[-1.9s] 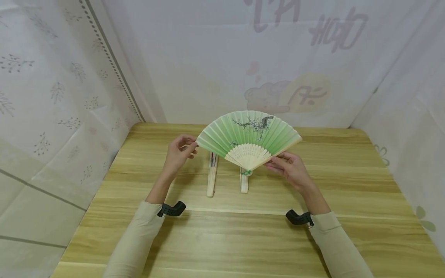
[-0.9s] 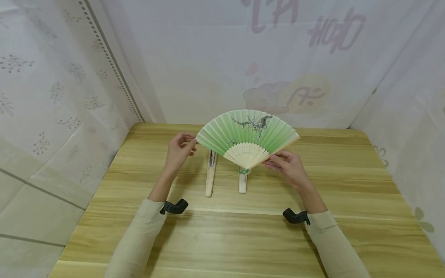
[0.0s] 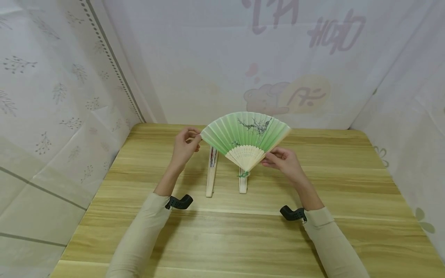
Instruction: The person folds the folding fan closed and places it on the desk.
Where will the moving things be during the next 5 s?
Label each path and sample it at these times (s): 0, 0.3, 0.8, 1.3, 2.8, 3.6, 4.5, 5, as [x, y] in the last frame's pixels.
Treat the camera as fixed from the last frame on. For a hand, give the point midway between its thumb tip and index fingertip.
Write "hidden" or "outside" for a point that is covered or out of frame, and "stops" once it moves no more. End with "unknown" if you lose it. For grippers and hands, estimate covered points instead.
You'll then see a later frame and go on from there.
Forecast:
green folding fan with tassel: [245, 141] [245, 144] [245, 146] [244, 148] [244, 152] stops
left hand: [194, 135] [196, 135] [200, 134] [204, 133] [216, 127] [220, 125] stops
right hand: [260, 156] [259, 157] [257, 158] [255, 160] [249, 158] [246, 157] stops

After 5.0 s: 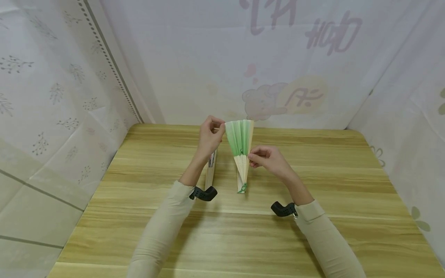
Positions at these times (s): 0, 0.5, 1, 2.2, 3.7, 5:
left hand: [219, 124] [217, 124] [215, 126] [220, 127] [230, 131] [229, 130]

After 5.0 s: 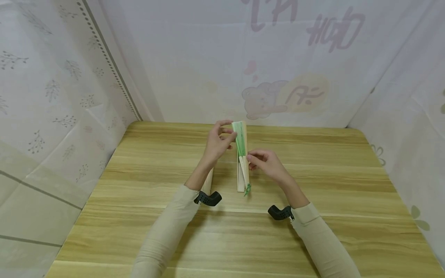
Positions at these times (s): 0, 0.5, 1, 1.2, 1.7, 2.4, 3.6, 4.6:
green folding fan with tassel: [242, 154] [243, 155] [242, 155] [242, 155] [242, 153] [249, 154] [262, 162] [269, 171]
left hand: [229, 128] [230, 130] [230, 130] [229, 130] [229, 130] [240, 153] [254, 162] [261, 174]
right hand: [241, 158] [241, 158] [239, 158] [239, 158] [237, 159] [244, 157] [259, 164] [266, 172]

